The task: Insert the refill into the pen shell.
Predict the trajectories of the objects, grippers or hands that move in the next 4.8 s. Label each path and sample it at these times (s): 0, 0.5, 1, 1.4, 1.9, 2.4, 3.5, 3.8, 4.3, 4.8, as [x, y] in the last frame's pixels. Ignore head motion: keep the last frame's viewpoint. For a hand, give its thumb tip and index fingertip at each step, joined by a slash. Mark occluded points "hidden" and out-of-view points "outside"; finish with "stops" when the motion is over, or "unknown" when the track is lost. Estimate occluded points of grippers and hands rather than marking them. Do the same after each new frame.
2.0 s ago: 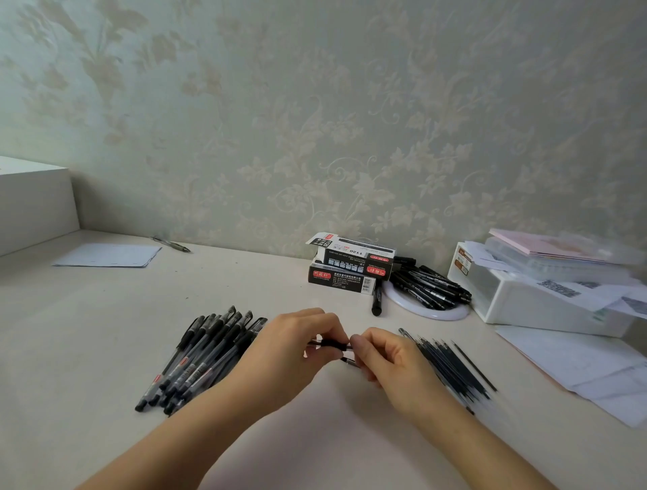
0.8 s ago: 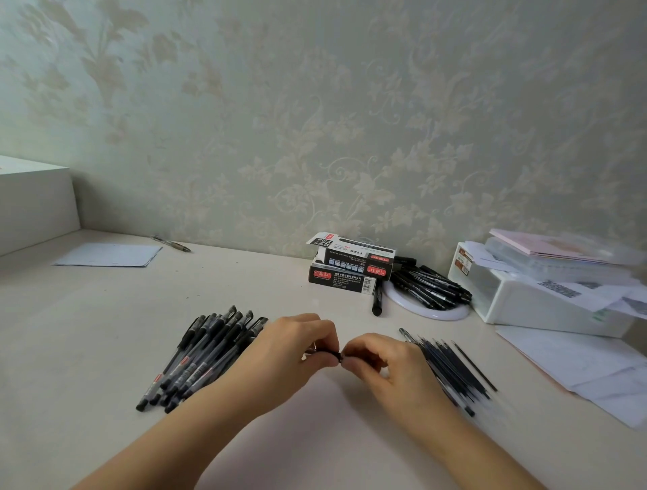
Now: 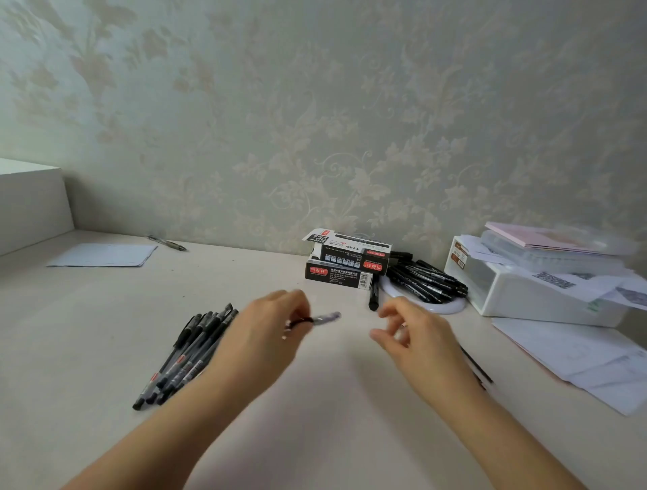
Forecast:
clear gel pen with black grip: hidden [414, 353] [413, 353] [354, 336] [325, 346] [308, 323] [325, 351] [337, 347] [322, 348] [317, 353]
black pen cap: hidden [407, 344] [402, 345] [374, 312] [355, 334] [358, 338] hidden hidden hidden hidden
small metal pen tip cone: hidden hidden hidden hidden hidden [328, 310] hidden hidden hidden [338, 344]
left hand: [311, 318]/[308, 318] [237, 314]/[236, 317] [311, 329]/[308, 333] [352, 337]/[345, 347] [343, 340]/[325, 355] [334, 316]/[302, 330] [353, 358]/[334, 344] [341, 334]/[332, 355] [344, 348]/[333, 350] [346, 348]/[332, 365]
right hand: [369, 331]/[376, 320] [398, 346]/[417, 339] [404, 340]/[419, 343] [358, 320]/[354, 338] [340, 331]/[340, 345] [350, 341]/[356, 340] [344, 336]/[342, 349] [346, 337]/[342, 348] [345, 346]/[341, 339] [347, 354]/[340, 344]

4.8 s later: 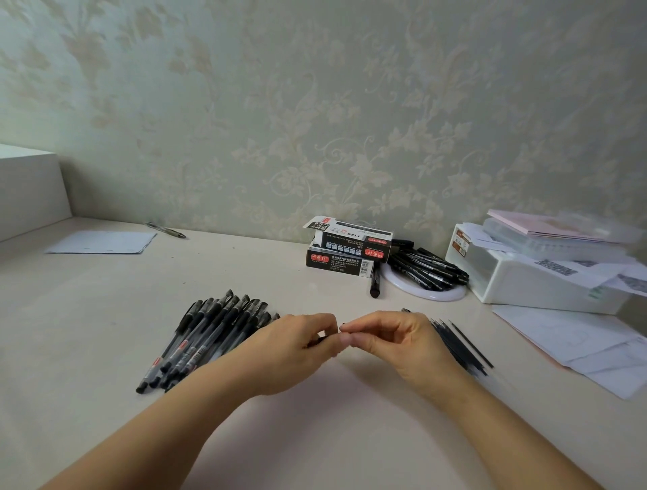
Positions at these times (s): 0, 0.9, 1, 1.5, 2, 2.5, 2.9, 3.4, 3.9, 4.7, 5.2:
clear gel pen with black grip: [319, 338] [312, 335] [310, 330] [320, 324] [265, 297] [255, 303] [248, 308] [238, 314] [242, 315] [307, 315] [320, 328]
small metal pen tip cone: [341, 329] [362, 347] stops
thin black pen refill: hidden hidden hidden [363, 305] [378, 330] [393, 357] stops
thin black pen refill: hidden hidden hidden hidden [212, 393] [212, 393] [212, 393] [200, 380] [249, 366] [365, 300] [390, 299]
left hand: [349, 333]/[334, 350] [335, 325]/[343, 329] [335, 318]/[345, 320] [344, 315]/[360, 297] [269, 297]/[277, 294] [258, 348]/[252, 325] [243, 333]/[246, 325] [234, 318]/[245, 312] [240, 327]/[245, 322] [333, 313]/[337, 328] [343, 319]/[351, 326]
right hand: [349, 339]/[342, 329] [354, 347]/[352, 341] [356, 331]/[355, 327] [385, 294]/[374, 297] [413, 320]/[419, 330] [401, 314]/[400, 320] [303, 357]/[291, 346] [258, 354]/[222, 350] [289, 346]/[277, 360] [354, 296]/[346, 311] [389, 286]/[374, 298]

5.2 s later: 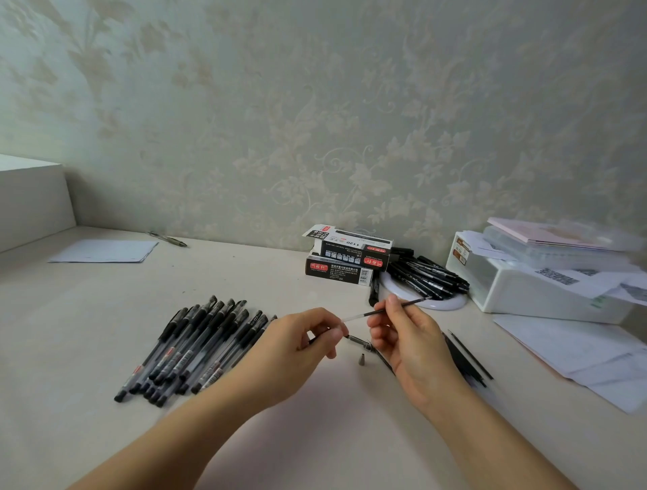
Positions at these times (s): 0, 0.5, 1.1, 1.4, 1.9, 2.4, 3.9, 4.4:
clear gel pen with black grip: [316, 338] [322, 339] [308, 338] [309, 346] [310, 344] [320, 344] [302, 329] [301, 335]
black pen cap: [360, 343] [360, 343] [360, 343] [360, 343] hidden hidden [358, 342] [345, 335]
small metal pen tip cone: [362, 359] [362, 359] [358, 334] [355, 321] [342, 335] [343, 339] [330, 324] [327, 334]
thin black pen refill: [384, 310] [372, 316] [331, 327] [331, 341] hidden hidden hidden hidden
left hand: [339, 329]/[347, 337] [343, 333]/[349, 339] [330, 332]/[333, 332] [332, 342]/[335, 343] [335, 341]/[339, 342] [333, 343]/[337, 346] [315, 326]/[319, 328] [315, 332]/[321, 333]
right hand: [386, 296]/[371, 309] [368, 304]/[356, 320] [354, 356]/[355, 353] [357, 327]/[353, 326] [348, 339]/[343, 332] [345, 331]/[347, 356] [350, 338]/[350, 326] [341, 334]/[336, 335]

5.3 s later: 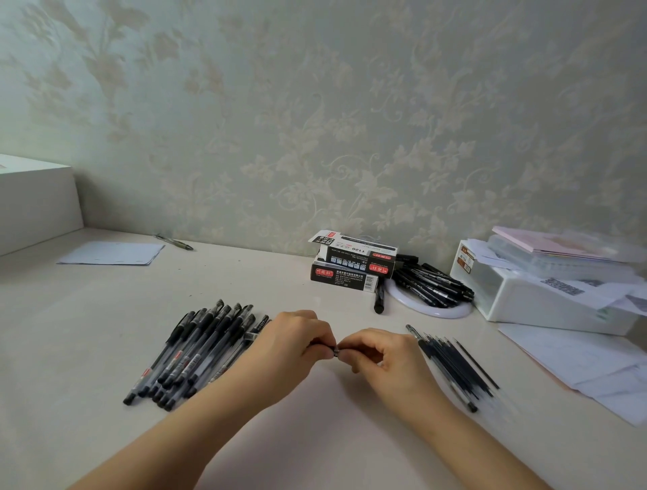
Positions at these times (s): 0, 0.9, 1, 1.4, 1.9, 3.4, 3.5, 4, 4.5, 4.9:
clear gel pen with black grip: [323, 350] [288, 341] [285, 337] [267, 349] [243, 365] [243, 365] [243, 365] hidden hidden hidden
black pen cap: [341, 352] [296, 334] [289, 331] [282, 332] [273, 333] [273, 333] [273, 333] hidden hidden hidden
clear gel pen with black grip: [442, 368] [442, 368] [442, 368] [419, 340] [394, 342] [331, 349] [328, 348] [333, 342] [323, 340] [329, 347]
black pen cap: [413, 332] [413, 332] [413, 333] [413, 333] [389, 338] [362, 337] [361, 337] [355, 332] [355, 359] [350, 365]
left hand: [332, 341]/[339, 341] [282, 333]/[283, 330] [272, 332]/[279, 322] [298, 323]/[297, 314] [327, 341]/[330, 348] [345, 344]/[342, 359] [344, 340]/[335, 357] [346, 331]/[316, 360] [331, 332]/[318, 336] [343, 343]/[336, 345]
right hand: [340, 355]/[333, 351] [336, 349]/[331, 335] [356, 336]/[352, 328] [411, 333]/[419, 334] [396, 330]/[396, 329] [341, 328]/[341, 343] [340, 328]/[342, 345] [345, 321]/[348, 340] [347, 355]/[349, 353] [343, 332]/[345, 347]

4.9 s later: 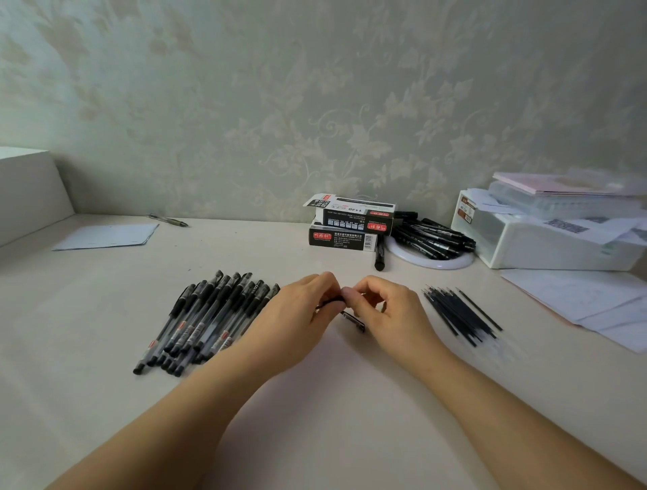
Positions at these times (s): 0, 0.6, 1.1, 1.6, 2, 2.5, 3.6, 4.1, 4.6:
clear gel pen with black grip: [328, 302] [329, 298] [325, 303] [323, 302] [328, 306] [330, 290] [322, 291] [209, 286] [213, 295]
small metal pen tip cone: [342, 287] [346, 291] [349, 294] [358, 290] [360, 299] [363, 309] stops
thin black pen refill: hidden hidden hidden [347, 295] [346, 298] [348, 279] [390, 294] [404, 320] [404, 320]
left hand: [343, 300]/[336, 302] [343, 298]/[333, 303] [348, 298]/[342, 299] [337, 295]/[341, 305] [335, 298]/[346, 298] [334, 288]/[359, 277] [327, 290]/[339, 285] [226, 299]/[228, 293] [230, 304]/[235, 302]
right hand: [342, 289]/[345, 304] [345, 291]/[342, 292] [350, 292]/[347, 291] [357, 286]/[358, 286] [362, 311]/[358, 311] [362, 271]/[355, 279] [382, 293]/[386, 286] [295, 306]/[285, 299] [190, 368]/[180, 375]

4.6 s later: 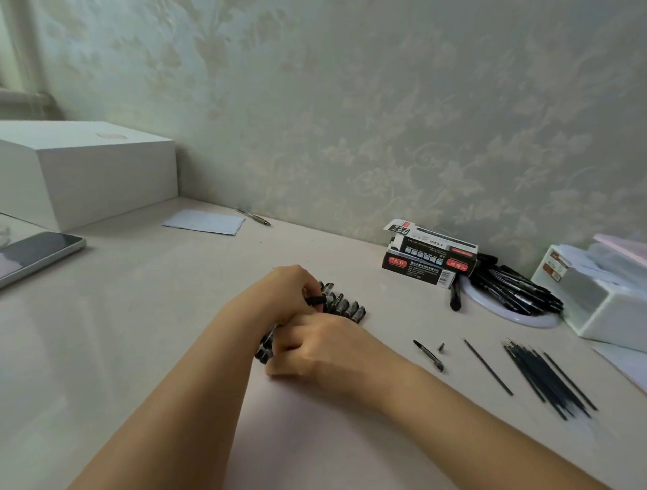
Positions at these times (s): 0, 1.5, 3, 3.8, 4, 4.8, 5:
clear gel pen with black grip: [314, 301] [374, 343] [411, 326] [408, 326] [402, 320] [394, 327] [398, 330]
small metal pen tip cone: [442, 348] [442, 348] [442, 348] hidden hidden [438, 323] [422, 327]
thin black pen refill: hidden [411, 321] [466, 316] [426, 314] [416, 314] [421, 324] [412, 328]
left hand: [315, 311]/[320, 310] [415, 311]/[409, 331] [423, 322]/[436, 330] [427, 322]/[432, 326] [411, 316]/[416, 319] [408, 325]/[418, 329] [413, 328]/[421, 330]
right hand: [284, 364]/[273, 368] [413, 343]/[403, 334] [502, 307]/[489, 315] [429, 317]/[422, 329] [432, 337]/[440, 333] [438, 327]/[437, 322] [426, 332]/[424, 325]

